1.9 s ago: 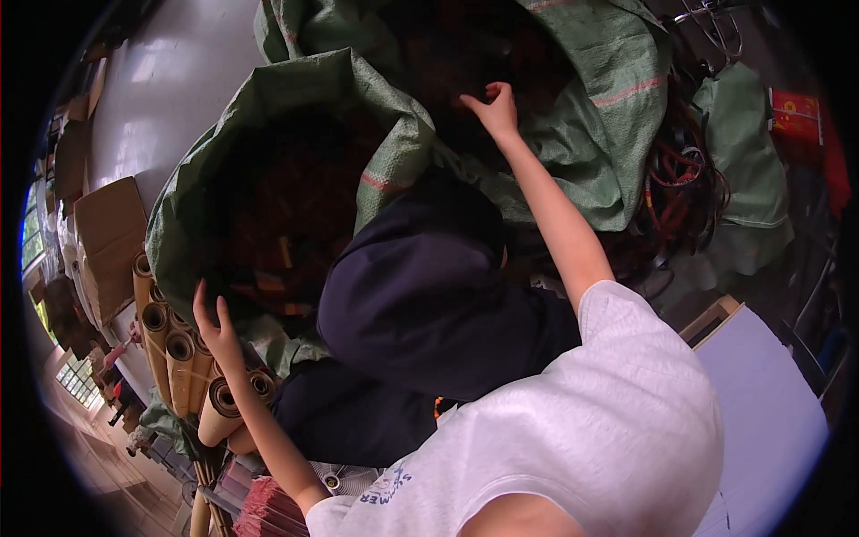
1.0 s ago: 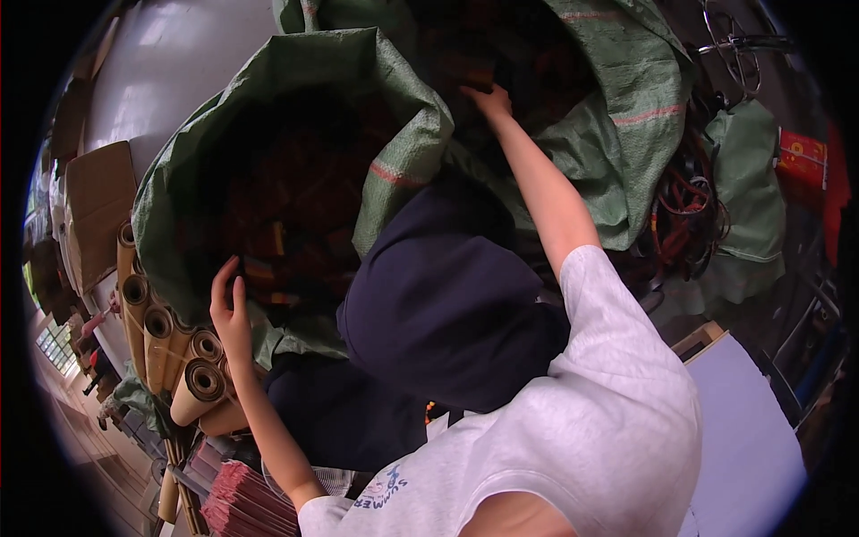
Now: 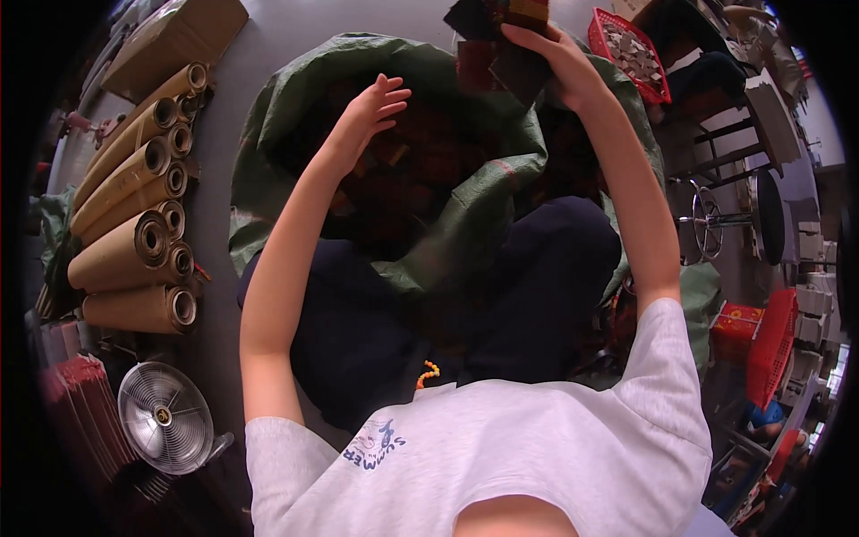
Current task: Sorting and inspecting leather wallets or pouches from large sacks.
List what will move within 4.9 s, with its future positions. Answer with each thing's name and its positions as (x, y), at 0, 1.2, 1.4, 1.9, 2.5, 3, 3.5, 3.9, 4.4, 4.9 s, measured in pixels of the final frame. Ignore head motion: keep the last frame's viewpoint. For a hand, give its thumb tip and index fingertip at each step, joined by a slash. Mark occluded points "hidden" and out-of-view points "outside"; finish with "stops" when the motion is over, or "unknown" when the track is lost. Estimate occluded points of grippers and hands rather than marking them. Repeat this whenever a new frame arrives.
bunch of red, black and striped wallets: (499, 43) (408, 74) (415, 70) (402, 85) (388, 92) (403, 96) (356, 113) (378, 105) hidden hidden
left hand: (376, 76)/(399, 80) (365, 110)/(361, 110) (339, 105)/(330, 106) (376, 123)/(366, 77) (361, 113)/(371, 101) (352, 119)/(325, 96) (335, 102)/(327, 108) (339, 115)/(320, 96) (375, 142)/(375, 124) (373, 165)/(375, 153)
right hand: (511, 34)/(502, 27) (413, 93)/(411, 80) (420, 91)/(418, 79) (410, 114)/(399, 105) (401, 120)/(390, 105) (413, 131)/(403, 110) (402, 117)/(400, 108) (399, 103)/(407, 74) (597, 152)/(605, 153) (515, 197)/(522, 164)

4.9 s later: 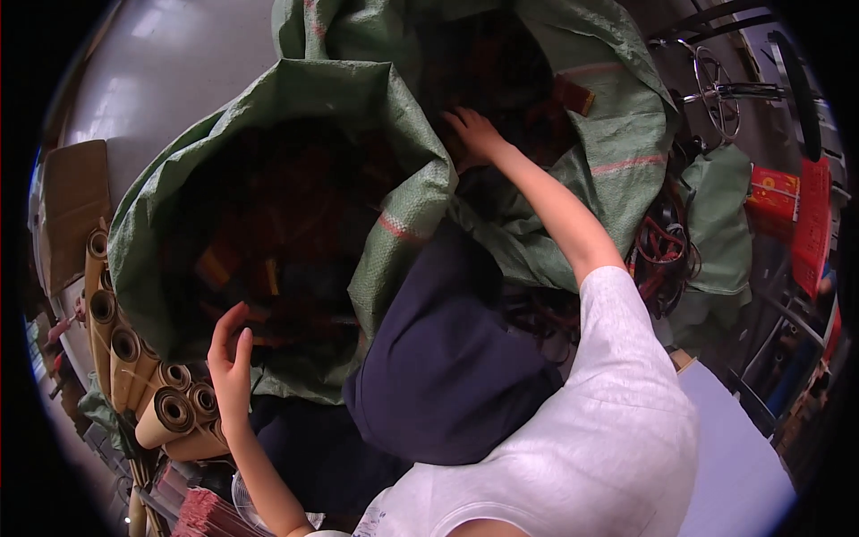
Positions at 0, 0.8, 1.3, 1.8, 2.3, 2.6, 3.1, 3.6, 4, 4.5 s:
handful of dark red wallets: hidden (466, 153) (470, 170) (257, 224) (271, 269) stops
red wallet with yellow edge: (573, 95) (573, 95) (573, 95) (573, 95) (570, 88) (543, 117) hidden hidden hidden hidden
bunch of maroon and black wallets: hidden hidden hidden hidden hidden hidden hidden hidden (550, 91) (540, 108)
left hand: (248, 332)/(241, 305) (263, 339)/(259, 313) (271, 332)/(269, 306) (266, 325)/(257, 294) (273, 339)/(270, 310) (284, 337)/(282, 309) (287, 334)/(285, 306) (287, 342)/(284, 313) (288, 344)/(284, 314) (276, 343)/(270, 315)
right hand: (458, 158)/(446, 115) (457, 185)/(459, 143) (469, 189)/(470, 168) (266, 259)/(250, 184) (570, 97)/(584, 77) (540, 124)/(542, 111) (556, 111)/(545, 84) (554, 110)/(542, 91) stops

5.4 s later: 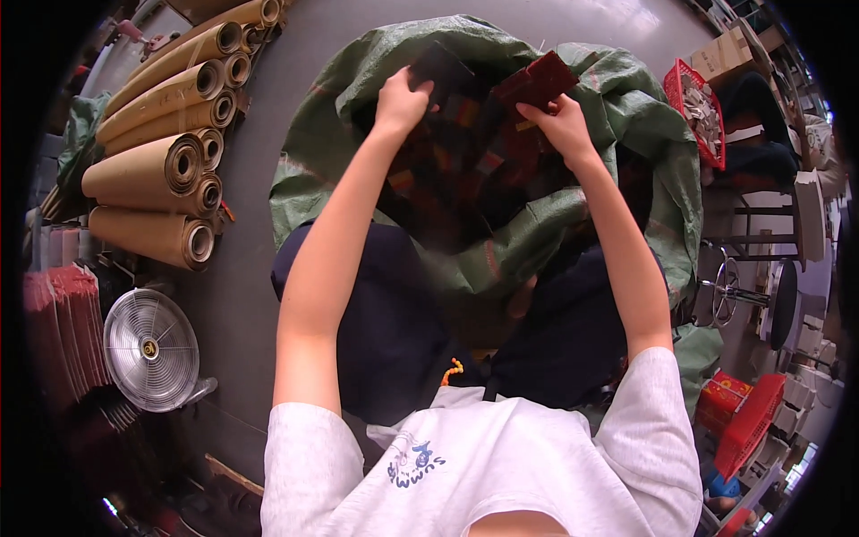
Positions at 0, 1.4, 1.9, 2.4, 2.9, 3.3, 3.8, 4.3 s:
bunch of maroon and black wallets: (532, 83) (490, 76) hidden hidden hidden hidden hidden hidden
bunch of black, red and yellow wallets: hidden hidden hidden (591, 240) (595, 232) (632, 229) (671, 126) (520, 63)
left hand: (430, 82)/(426, 71) (473, 84)/(440, 60) (457, 100)/(454, 98) (470, 121)/(466, 119) (479, 133)/(478, 129) (497, 128)/(496, 124) (537, 106)/(528, 77) (464, 71)/(459, 71)
right hand: (522, 108)/(526, 97) (488, 101)/(490, 99) (668, 189)/(670, 187) (578, 220)/(586, 251) (592, 212)/(586, 226) (622, 226)/(626, 226) (684, 139)/(679, 124) (529, 92)/(523, 81)

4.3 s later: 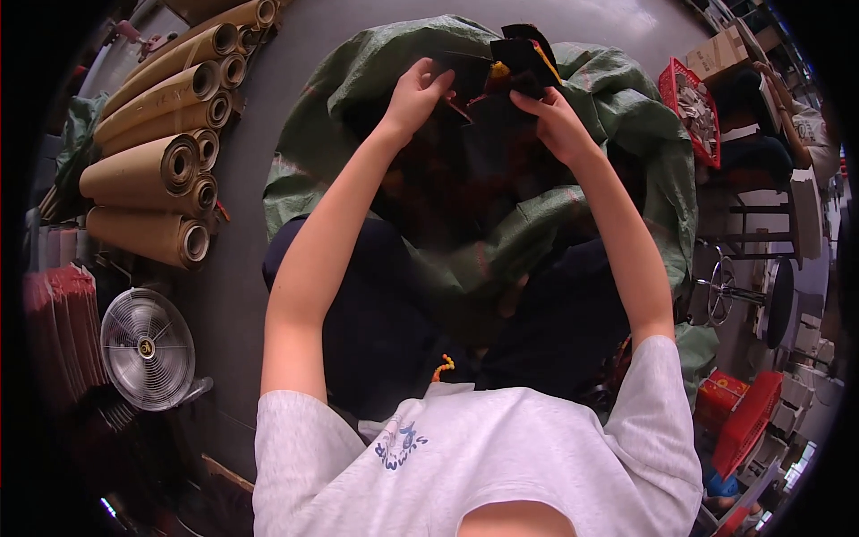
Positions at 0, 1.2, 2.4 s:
bunch of black, red and yellow wallets: (507, 64) (491, 110) (511, 97)
left hand: (453, 73)/(449, 73) (471, 107)/(474, 83) (444, 91)/(435, 60)
right hand: (515, 93)/(511, 82) (493, 150)/(489, 126) (507, 99)/(497, 79)

